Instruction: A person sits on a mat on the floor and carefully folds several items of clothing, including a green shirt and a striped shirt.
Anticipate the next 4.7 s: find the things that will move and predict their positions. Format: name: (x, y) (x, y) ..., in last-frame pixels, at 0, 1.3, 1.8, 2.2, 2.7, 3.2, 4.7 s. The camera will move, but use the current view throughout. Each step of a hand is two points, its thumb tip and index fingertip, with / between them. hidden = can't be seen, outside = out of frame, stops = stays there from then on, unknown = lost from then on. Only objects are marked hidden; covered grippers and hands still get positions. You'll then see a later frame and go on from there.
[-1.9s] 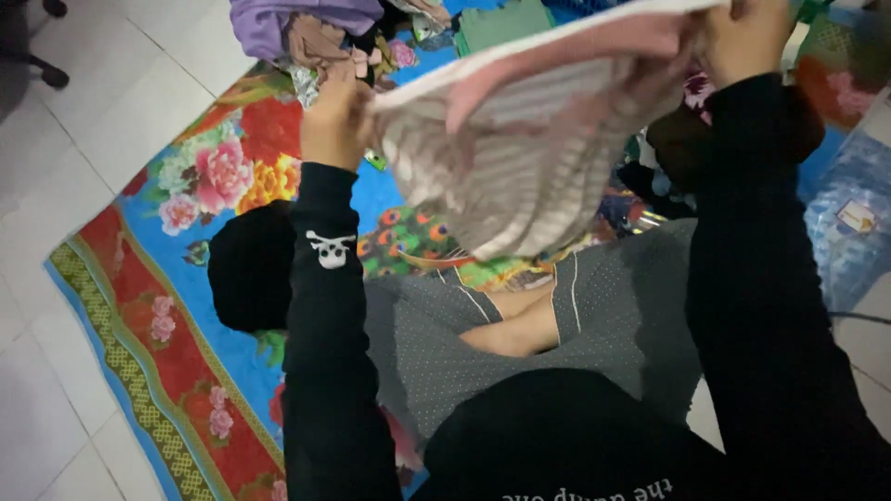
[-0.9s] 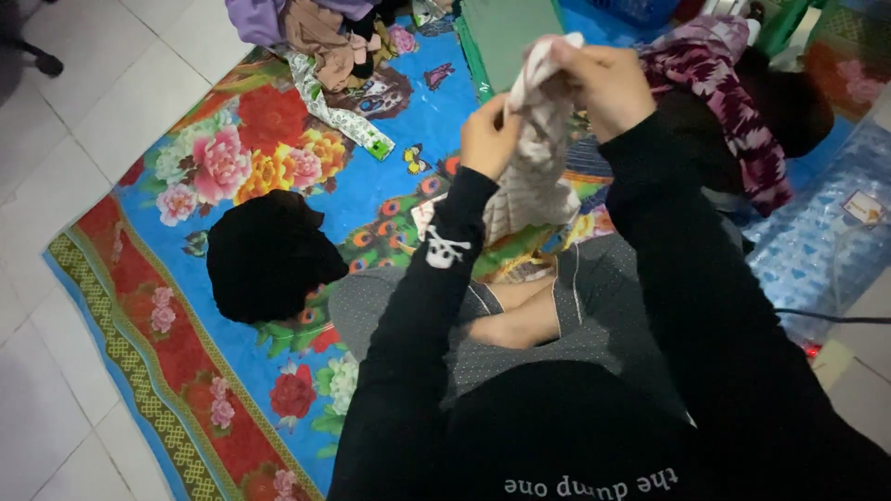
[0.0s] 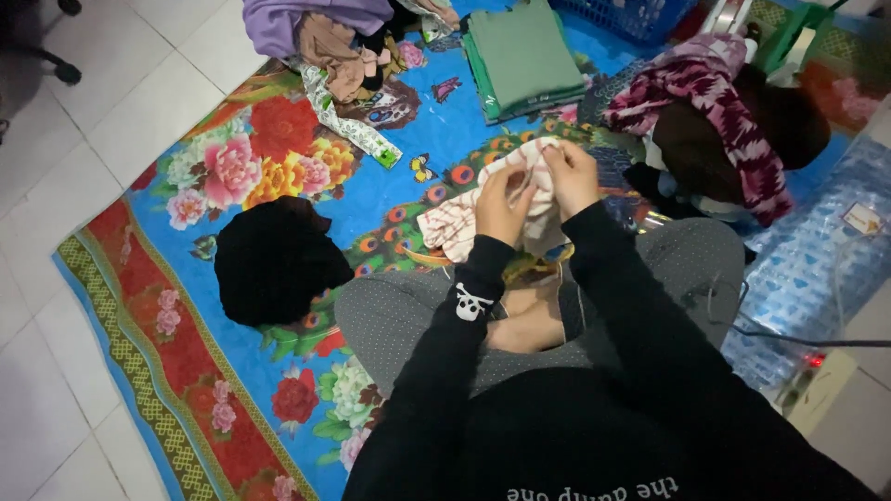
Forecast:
white and pink striped collared shirt: (501, 202) (489, 217) (514, 198) (499, 208) (484, 222) (490, 218) (513, 217)
left hand: (534, 190)/(522, 169) (502, 174)/(500, 171) (508, 198)/(488, 179) (535, 204)/(530, 180) (520, 177)/(518, 172) (509, 176)/(508, 170) (489, 202)/(499, 197)
right hand: (546, 151)/(543, 148) (519, 204)/(519, 199) (562, 139)/(557, 143) (550, 157)/(545, 162) (523, 194)/(523, 186) (521, 203)/(520, 190) (572, 173)/(567, 178)

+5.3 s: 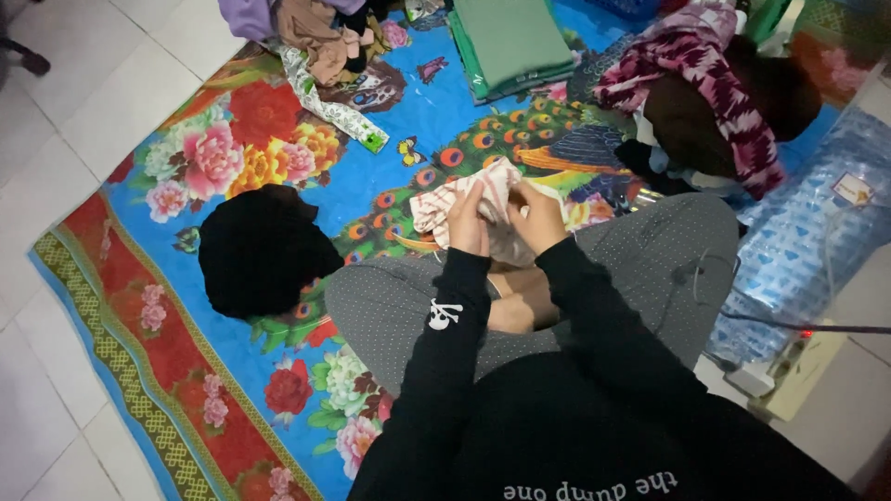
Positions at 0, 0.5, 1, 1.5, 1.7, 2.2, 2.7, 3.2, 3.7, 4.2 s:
white and pink striped collared shirt: (480, 209) (491, 205) (512, 195) (480, 214) (489, 213) (494, 206) (495, 210) (486, 213) (491, 209) (482, 206)
left hand: (479, 184)/(473, 176) (538, 226)/(492, 172) (466, 224)/(471, 199) (494, 178)/(494, 176) (481, 179)/(487, 182) (528, 197)/(508, 196) (475, 187)/(485, 186) (475, 179)/(472, 174) (524, 200)/(494, 198) (525, 198)/(517, 194)
right hand: (513, 204)/(509, 194) (526, 173)/(526, 171) (627, 97)/(624, 93) (499, 201)/(497, 201) (522, 190)/(528, 181) (550, 173)/(547, 168) (532, 183)/(537, 186) (510, 199)/(523, 185) (551, 177)/(547, 175) (551, 172)/(541, 178)

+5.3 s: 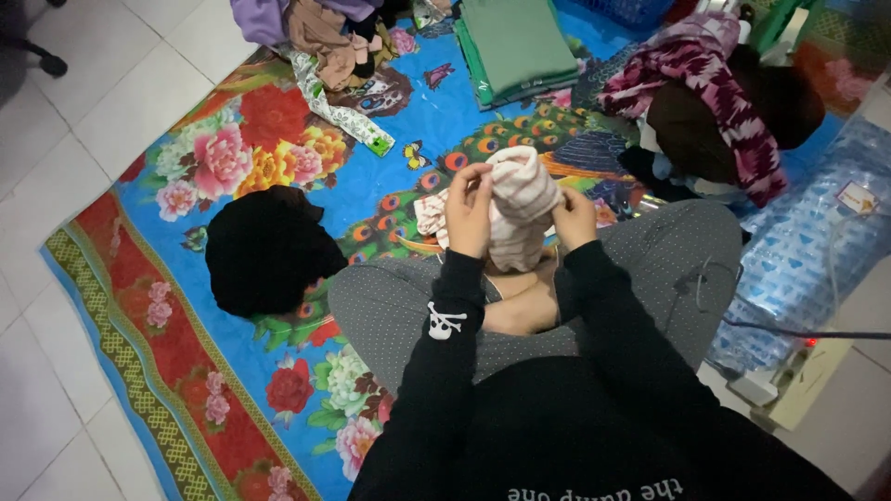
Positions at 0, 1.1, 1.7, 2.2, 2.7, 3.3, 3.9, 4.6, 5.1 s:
left hand: (487, 177)/(487, 163) (489, 178)/(492, 176) (530, 202)/(514, 206) (500, 184)/(504, 187) (505, 201)/(499, 199) (542, 197)/(540, 192) (496, 161)/(509, 159) (502, 175)/(499, 168) (561, 186)/(559, 173)
right hand: (554, 197)/(549, 189) (562, 197)/(564, 172) (567, 170)/(563, 172) (555, 182)/(552, 186) (583, 160)/(592, 177) (570, 156)/(576, 171) (579, 158)/(586, 161) (591, 159)/(575, 151) (581, 163)/(574, 155)

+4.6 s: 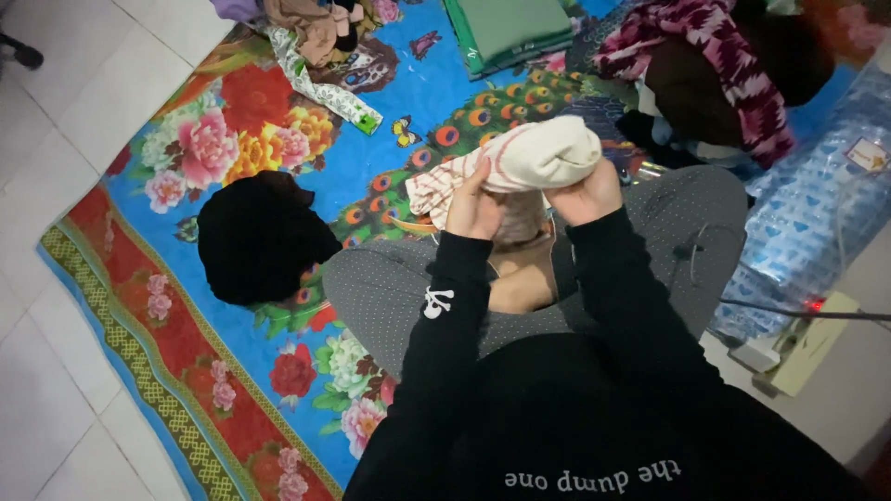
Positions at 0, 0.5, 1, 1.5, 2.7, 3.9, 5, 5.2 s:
white and pink striped collared shirt: (512, 178) (487, 186) (478, 196) (498, 196) (493, 196) (506, 187) (504, 145) (498, 166)
left hand: (487, 154)/(486, 146) (547, 165)/(544, 151) (522, 156)/(513, 146) (525, 174)/(473, 136) (518, 173)/(504, 165) (469, 212)/(467, 202) (428, 138)/(428, 136) (467, 126)/(465, 120)
right hand: (581, 132)/(564, 125) (570, 137)/(563, 129) (503, 204)/(524, 157) (545, 175)/(546, 156) (521, 226)/(525, 171) (489, 208)/(493, 199) (597, 69)/(599, 47) (525, 84)/(513, 110)

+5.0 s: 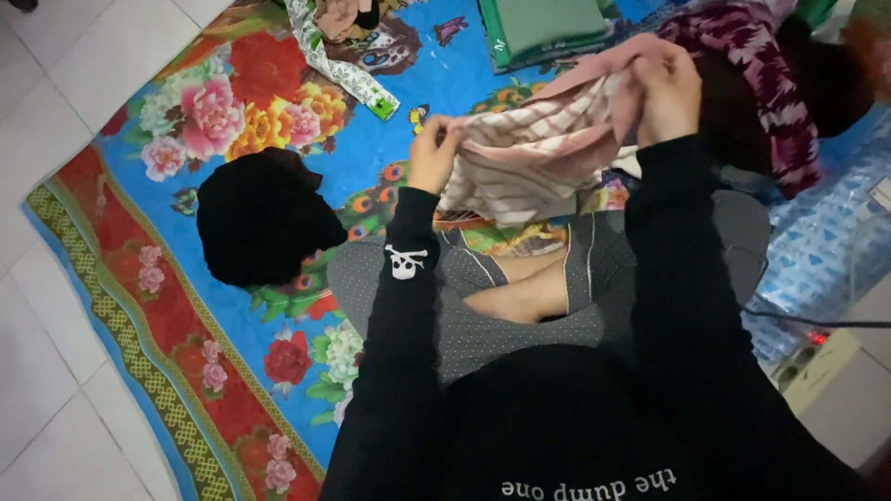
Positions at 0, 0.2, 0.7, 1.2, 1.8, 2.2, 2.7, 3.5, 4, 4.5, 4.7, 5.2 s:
white and pink striped collared shirt: (536, 146) (531, 169) (533, 160) (574, 125) (592, 139) (533, 200) (524, 196) (511, 137) (532, 133) (536, 135) (552, 136) (566, 112)
left hand: (456, 133)/(456, 131) (502, 125)/(501, 118) (472, 173)/(469, 152) (432, 100)/(431, 98) (477, 171)/(468, 148) (513, 105)/(522, 101) (517, 115)/(497, 95) (382, 61)/(386, 43) (436, 109)/(446, 112) (458, 132)/(453, 62) (433, 76)/(457, 70) (407, 54)/(422, 20)
right hand: (645, 72)/(649, 48) (569, 84)/(548, 109) (573, 125)/(575, 108) (655, 69)/(654, 21) (664, 66)/(676, 48) (536, 186)/(531, 177) (543, 171)/(549, 166) (628, 79)/(608, 87) (653, 6)/outside (640, 78)/(622, 41) (662, 17)/(654, 2) outside

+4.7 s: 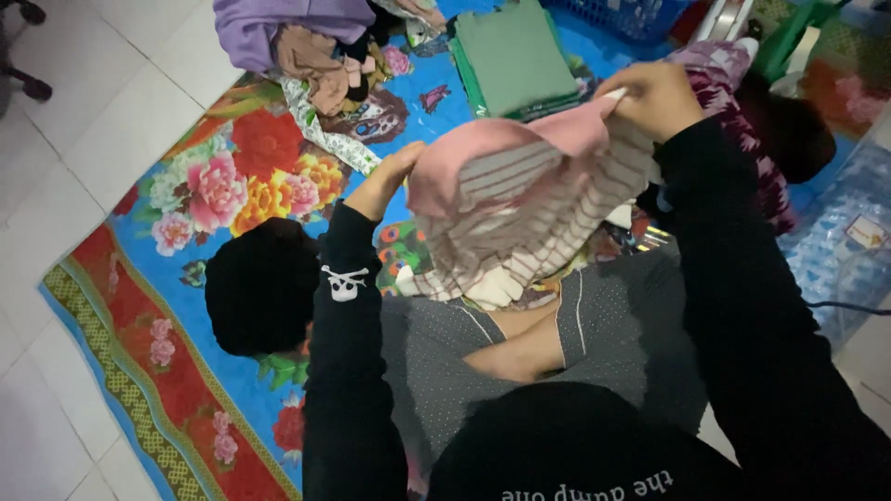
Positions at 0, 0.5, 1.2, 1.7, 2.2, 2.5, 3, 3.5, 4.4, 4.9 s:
white and pink striped collared shirt: (522, 206) (527, 182) (510, 186) (501, 235) (490, 190) (493, 193) (490, 187) (484, 198) stops
clear spray bottle with black nozzle: (651, 238) (651, 238) hidden hidden hidden hidden hidden hidden (673, 213) (627, 219)
left hand: (410, 162)/(432, 154) (384, 150)/(395, 124) (331, 125)/(342, 110) (398, 164)/(393, 163) (479, 182)/(463, 155) (495, 232)/(475, 215) (498, 246)/(477, 225) (637, 244)/(650, 231) (634, 254)/(634, 227) (594, 249)/(586, 221)
right hand: (610, 102)/(601, 90) (667, 57)/(660, 46) (679, 32)/(675, 21) (580, 128)/(589, 134) (509, 170)/(516, 140) (520, 217)/(527, 197) (533, 236)/(539, 213) (654, 214)/(654, 207) (675, 203)/(676, 201) (665, 181)/(713, 167)

